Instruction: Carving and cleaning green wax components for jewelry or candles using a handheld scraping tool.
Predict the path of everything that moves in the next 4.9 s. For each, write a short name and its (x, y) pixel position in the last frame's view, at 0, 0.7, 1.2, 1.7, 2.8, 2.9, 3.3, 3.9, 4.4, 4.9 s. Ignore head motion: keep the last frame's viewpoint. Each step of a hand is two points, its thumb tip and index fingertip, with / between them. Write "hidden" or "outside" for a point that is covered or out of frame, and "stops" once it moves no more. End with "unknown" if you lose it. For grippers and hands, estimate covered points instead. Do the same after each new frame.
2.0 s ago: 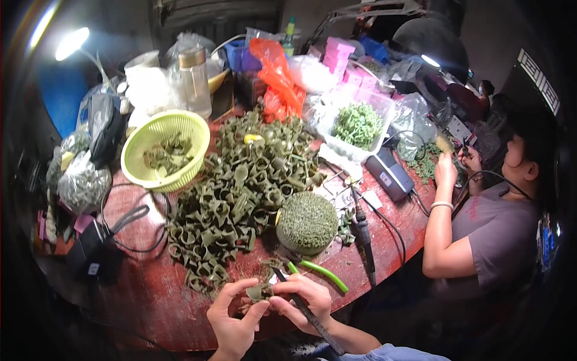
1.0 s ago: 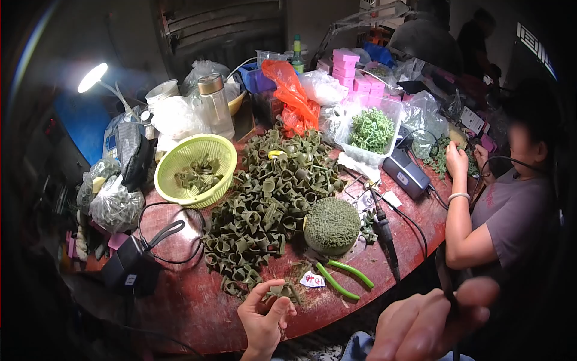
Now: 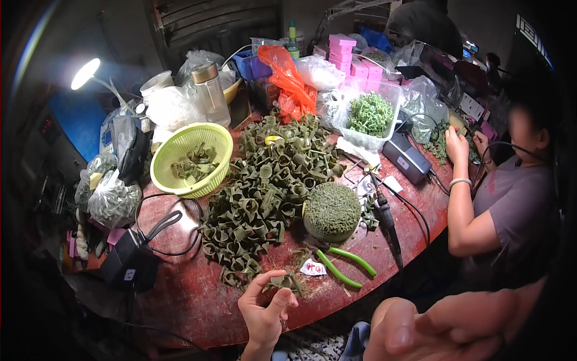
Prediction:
black metal scraping tool: hidden hidden hidden (401, 295) (355, 264) (352, 265) (348, 277) (351, 279) (351, 281) (350, 286)
green wax ring mold: (285, 282) (290, 286) (289, 281) hidden (300, 281) (301, 283) (297, 284) stops
left hand: (287, 288)/(281, 273) (292, 288)/(287, 275) (289, 285)/(285, 269) (281, 295)/(272, 275) (296, 287)/(285, 265) (296, 289)/(284, 266) (291, 284)/(287, 267) (285, 278)/(293, 266) (283, 280)/(292, 270) (279, 273)/(296, 274)
right hand: (465, 341)/(472, 282) (401, 325)/(380, 294) (381, 307)/(335, 295) (369, 286)/(280, 275) (327, 279)/(322, 274) (323, 286)/(319, 280) (319, 292)/(316, 282) (323, 290)/(320, 276) (314, 299)/(311, 281) (320, 298)/(316, 281)

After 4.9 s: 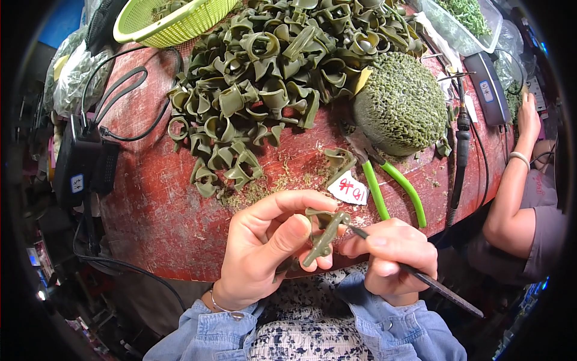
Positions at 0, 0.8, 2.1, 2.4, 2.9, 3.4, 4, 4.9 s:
black metal scraping tool: (417, 273) (412, 272) (420, 261) (422, 270) (423, 273) (426, 259) (439, 234) (399, 255)
green wax ring mold: (325, 231) (322, 232) (323, 232) (326, 232) (327, 229) (327, 227) (356, 261) (344, 225)
left hand: (299, 214)/(325, 204) (295, 205)/(326, 213) (295, 197)/(329, 224) (298, 198)/(333, 222) (300, 198)/(333, 215) (301, 199)/(332, 211) (344, 254)/(351, 233) (349, 244)/(334, 194)
right hand: (357, 267)/(365, 243) (353, 272)/(367, 244) (369, 262)/(373, 236) (369, 274)/(374, 246) (369, 270)/(379, 244) (377, 254)/(379, 229) (375, 227)/(371, 202) (364, 225)/(374, 194)

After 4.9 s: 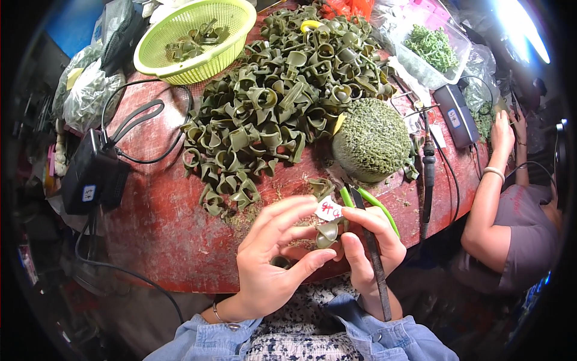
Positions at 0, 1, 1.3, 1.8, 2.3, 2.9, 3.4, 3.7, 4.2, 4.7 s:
black metal scraping tool: (374, 255) (377, 255) (373, 254) (400, 255) (401, 257) (406, 252) (409, 242) (411, 240) (421, 266) (410, 263)
green wax ring mold: (327, 234) (335, 239) (331, 243) (318, 237) (317, 242) (320, 243) (321, 246) (326, 247) (329, 245) (330, 244)
left hand: (332, 249)/(318, 209) (330, 252)/(328, 212) (333, 260)/(331, 217) (326, 252)/(326, 218) (329, 255)/(329, 226) (332, 256)/(330, 230) (332, 260)/(333, 233) (340, 258)/(337, 230) (342, 255)/(337, 226) (337, 252)/(333, 223)
right hand: (343, 234)/(349, 209) (343, 231)/(339, 205) (346, 233)/(356, 201) (401, 235)/(392, 204) (365, 254)/(349, 243) (377, 247)/(355, 241) (377, 245)/(357, 239) (383, 240)/(362, 236) (376, 267)/(359, 252) (390, 260)/(369, 246)

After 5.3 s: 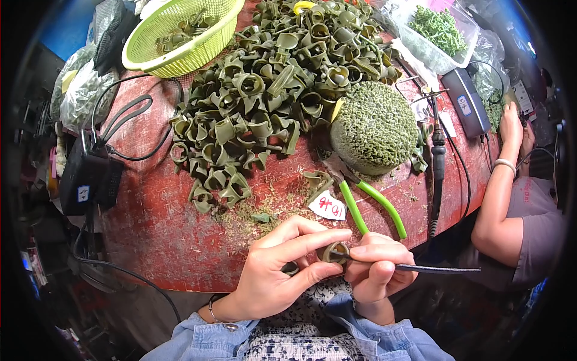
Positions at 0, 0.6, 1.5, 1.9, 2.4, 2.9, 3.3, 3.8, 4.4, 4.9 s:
black metal scraping tool: (408, 267) (410, 272) (381, 256) (337, 212) (294, 208) (283, 212) (275, 215) (265, 218) (276, 208) (335, 210)
green wax ring mold: (334, 254) (335, 256) (287, 236) (267, 244) hidden hidden hidden hidden hidden hidden
left hand: (336, 268)/(342, 231) (336, 273)/(345, 232) (292, 242)/(297, 226) (255, 235)/(251, 264) (235, 226)/(251, 273) (241, 219)/(254, 241) (246, 214)/(258, 237) (233, 207)/(261, 232) (234, 222)/(228, 180) (266, 210)/(258, 168)
right hand: (379, 263)/(357, 250) (383, 271)/(355, 254) (354, 216)/(351, 200) (318, 169)/(314, 156) (293, 161)/(282, 129) (284, 154)/(283, 137) (279, 155)/(284, 143) (269, 163)/(276, 146) (265, 187)/(266, 135) (293, 192)/(273, 141)

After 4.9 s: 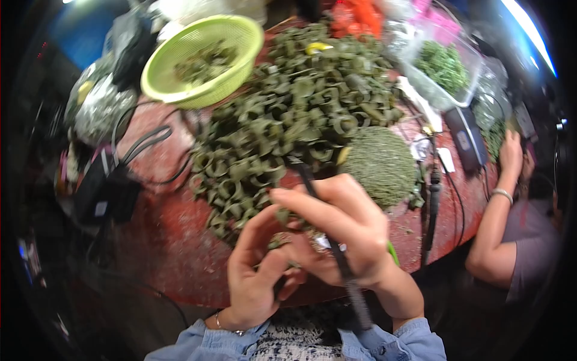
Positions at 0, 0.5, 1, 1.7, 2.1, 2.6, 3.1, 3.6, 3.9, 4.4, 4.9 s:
black metal scraping tool: (335, 248) (338, 264) (396, 275) (399, 238) (399, 232) (398, 250) (398, 263) (372, 264) (380, 269) (387, 283) (378, 295)
green wax ring mold: (287, 215) (291, 251) (299, 250) (304, 261) (308, 258) (321, 256) (316, 254) (311, 257) (299, 258) stops
left hand: (278, 245)/(270, 205) (296, 261)/(293, 215) (300, 263)/(308, 231) (303, 271)/(321, 244) (299, 262)/(324, 237) (311, 264)/(327, 233) (326, 268)/(308, 227) (320, 283)/(318, 235) (315, 276)/(301, 233) (316, 274)/(296, 234) (311, 272)/(294, 230)
right hand: (301, 230)/(288, 192) (307, 260)/(294, 224) (356, 262)/(347, 237) (363, 246)/(346, 243) (369, 240)/(349, 235) (351, 252)/(337, 244) (350, 242)/(341, 231) (335, 254)/(333, 248) (350, 257)/(350, 229) (331, 282)/(335, 266) (336, 284)/(345, 266)

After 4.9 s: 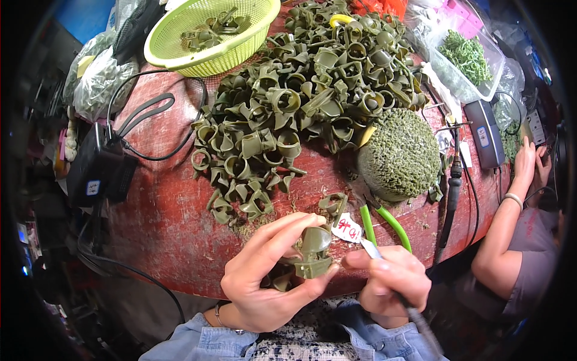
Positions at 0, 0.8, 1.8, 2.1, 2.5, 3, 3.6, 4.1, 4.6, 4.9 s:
black metal scraping tool: (401, 296) (410, 296) (422, 270) (424, 273) (426, 273) (421, 288) (380, 272) (430, 281) (422, 243) (421, 236)
green wax ring mold: (312, 252) (319, 251) (323, 252) (325, 252) (333, 258) (337, 251) (337, 241) (337, 249) (342, 251) (348, 256)
left hand: (326, 265)/(313, 216) (334, 274)/(313, 224) (338, 276)/(330, 221) (340, 277)/(337, 225) (344, 284)/(345, 230) (350, 277)/(338, 222) (336, 263)/(334, 218) (329, 262)/(330, 224) (335, 261)/(337, 225) (337, 266)/(341, 233)
right hand: (355, 281)/(368, 262) (351, 291)/(362, 268) (379, 259)/(380, 242) (393, 263)/(388, 245) (406, 265)/(398, 246) (387, 284)/(387, 256) (346, 253)/(355, 235) (403, 270)/(400, 235) (384, 251)/(371, 246) (394, 250)/(376, 247)

